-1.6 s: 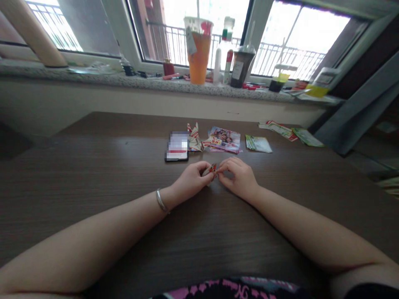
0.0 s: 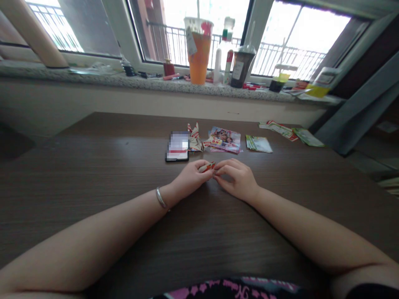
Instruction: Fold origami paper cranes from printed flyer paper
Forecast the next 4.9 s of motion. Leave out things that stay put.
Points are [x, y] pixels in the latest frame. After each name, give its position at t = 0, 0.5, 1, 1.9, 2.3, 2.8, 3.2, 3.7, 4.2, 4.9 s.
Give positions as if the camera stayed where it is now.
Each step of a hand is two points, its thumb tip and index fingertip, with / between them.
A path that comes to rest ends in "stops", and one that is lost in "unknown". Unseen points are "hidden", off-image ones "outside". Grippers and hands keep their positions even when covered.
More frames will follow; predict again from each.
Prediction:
small folded flyer-paper crane: [209, 167] [211, 167] [210, 166] [216, 164] [216, 165] [218, 171] stops
left hand: [216, 172]/[213, 174] [216, 170]/[213, 173] [216, 170]/[213, 173] [218, 169]/[214, 164] [218, 167]/[213, 169] [218, 172]/[214, 173] [218, 172]/[214, 168] [212, 169]/[208, 168] [213, 169]/[214, 171] [217, 176]/[216, 173]
right hand: [217, 177]/[217, 178] [215, 173]/[217, 173] [215, 174]/[217, 175] [217, 171]/[219, 172] [216, 172]/[218, 170] [222, 165]/[221, 167] [222, 166]/[222, 168] [218, 170]/[221, 167] [217, 171]/[221, 168] [220, 173]/[219, 172]

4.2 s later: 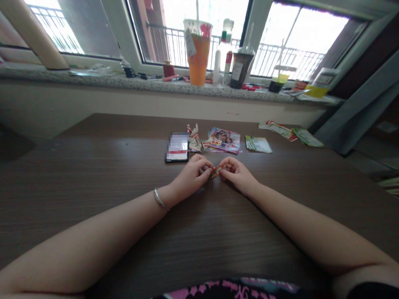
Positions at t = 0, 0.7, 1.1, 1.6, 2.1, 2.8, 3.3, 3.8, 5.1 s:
small folded flyer-paper crane: [215, 172] [215, 173] [216, 171] [216, 172] [217, 165] [214, 169] [217, 168] [216, 162] [216, 170]
left hand: [212, 169]/[213, 171] [216, 176]/[215, 173] [218, 177]/[216, 174] [214, 172]/[213, 176] [207, 163]/[205, 167] [214, 170]/[213, 173] [213, 169]/[208, 173] [205, 160]/[198, 163] [215, 169]/[210, 173]
right hand: [217, 171]/[220, 168] [220, 174]/[219, 172] [219, 176]/[218, 174] [220, 174]/[219, 173] [225, 163]/[230, 164] [214, 177]/[217, 168] [220, 167]/[223, 169] [225, 160]/[232, 163] [216, 167]/[221, 174]

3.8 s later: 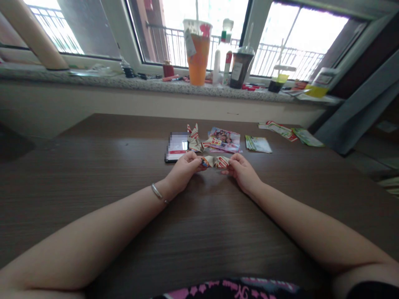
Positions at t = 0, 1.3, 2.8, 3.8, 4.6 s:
left hand: [205, 159]/[198, 163] [214, 168]/[210, 173] [215, 168]/[211, 174] [214, 164]/[209, 170] [214, 164]/[210, 170]
right hand: [225, 159]/[231, 163] [216, 167]/[220, 173] [218, 165]/[219, 166] [221, 163]/[219, 162] [222, 162]/[220, 161]

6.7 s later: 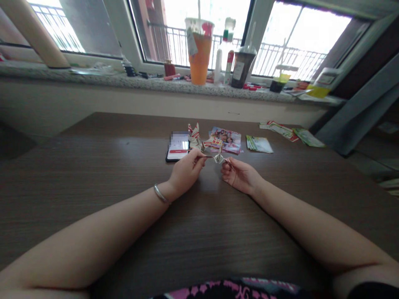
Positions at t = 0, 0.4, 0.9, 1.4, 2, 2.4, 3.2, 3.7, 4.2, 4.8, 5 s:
small folded flyer-paper crane: [218, 158] [216, 158] [216, 163] [218, 172] [219, 162] [209, 155] [201, 132] stops
right hand: [226, 158]/[228, 162] [224, 159]/[225, 165] [221, 166]/[222, 159] [220, 167]/[219, 158] [224, 158]/[225, 158] [211, 154]/[216, 153] [206, 145]/[207, 138] [223, 152]/[225, 143] [226, 152]/[229, 146] [224, 157]/[228, 147] [225, 156]/[228, 148]

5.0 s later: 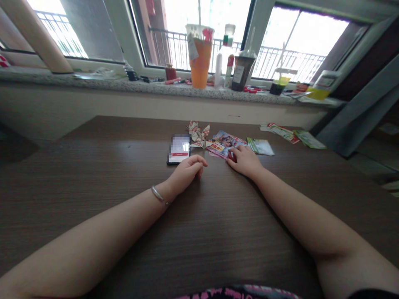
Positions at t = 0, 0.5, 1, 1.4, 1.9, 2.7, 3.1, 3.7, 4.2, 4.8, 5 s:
square flyer sheet with photo print: [226, 145] [226, 144] [226, 145] [226, 150] [223, 173] [219, 184] [224, 187] [223, 185] [221, 187] stops
stack of red-bordered flyer sheets: hidden [228, 136] [228, 136] [230, 148] stops
left hand: [203, 166]/[205, 166] [203, 166]/[205, 166] [202, 166]/[206, 166] [203, 164]/[205, 163] [208, 171]/[214, 172] [215, 196]/[220, 176] [216, 208]/[226, 182] [213, 186]/[217, 172] [212, 172]/[216, 163] [215, 185]/[217, 163] [214, 182]/[215, 163]
right hand: [227, 159]/[229, 151] [226, 159]/[229, 146] [231, 157]/[231, 158] [231, 163]/[233, 166] [229, 194]/[229, 190] [243, 200]/[228, 198] [244, 194]/[237, 194] [244, 186]/[242, 190] [233, 180]/[230, 181] [230, 176]/[228, 172] [228, 184]/[225, 181]

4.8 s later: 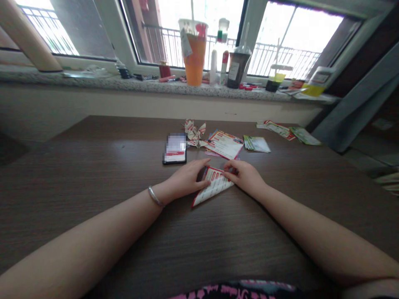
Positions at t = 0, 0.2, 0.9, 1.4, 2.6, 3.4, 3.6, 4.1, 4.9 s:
square flyer sheet with photo print: [213, 184] [212, 184] [213, 181] [215, 176] [214, 171] [214, 170] [214, 169] [217, 170] [218, 170]
left hand: [209, 183]/[211, 161] [208, 181]/[209, 161] [211, 189]/[214, 172] [213, 190]/[214, 186] [207, 185]/[218, 182] [208, 184]/[220, 180] [208, 184]/[217, 181] [211, 185]/[216, 183] [211, 184]/[214, 184]
right hand: [224, 174]/[223, 170] [222, 182]/[219, 179] [223, 179]/[216, 174] [221, 182]/[217, 171] [223, 181]/[219, 179] [225, 182]/[217, 181] [228, 180]/[222, 181] [238, 176]/[233, 180] [247, 174]/[243, 179]

